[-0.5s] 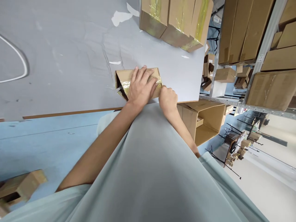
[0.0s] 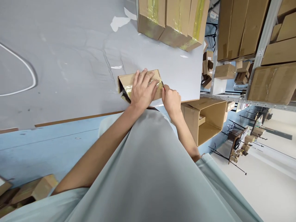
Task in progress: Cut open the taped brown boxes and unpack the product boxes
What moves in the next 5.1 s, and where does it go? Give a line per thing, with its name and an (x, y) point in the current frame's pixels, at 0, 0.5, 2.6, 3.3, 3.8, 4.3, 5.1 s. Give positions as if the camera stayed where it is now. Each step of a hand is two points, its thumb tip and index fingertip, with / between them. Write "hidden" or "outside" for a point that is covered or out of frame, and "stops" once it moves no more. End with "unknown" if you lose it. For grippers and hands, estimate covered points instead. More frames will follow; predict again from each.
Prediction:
taped brown cardboard box: (140, 86) (139, 85) (131, 85) (131, 78) (134, 85) (134, 83) (132, 85)
green and pink product box: hidden hidden hidden (136, 81) (136, 81) (136, 82) (130, 84)
left hand: (159, 85)/(160, 83) (159, 85)/(159, 83) (99, 75)/(96, 74) (130, 93)/(131, 88) (134, 100)/(140, 90) (146, 86)/(149, 87) (137, 90)/(140, 89)
right hand: (163, 90)/(163, 91) (160, 91)/(160, 90) (155, 82)/(154, 81) (144, 75)/(140, 63) (154, 82)/(147, 68) (160, 88)/(155, 78) (157, 90)/(151, 79)

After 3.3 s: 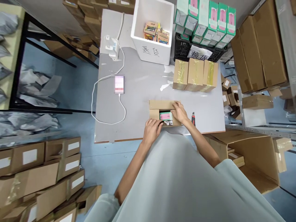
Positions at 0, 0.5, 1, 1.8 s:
left hand: (162, 124)/(164, 120) (164, 128)/(169, 121) (174, 118)/(176, 119) (167, 121)/(170, 120)
right hand: (172, 111)/(171, 104) (179, 115)/(175, 107) (183, 120)/(180, 112) (181, 121)/(177, 113)

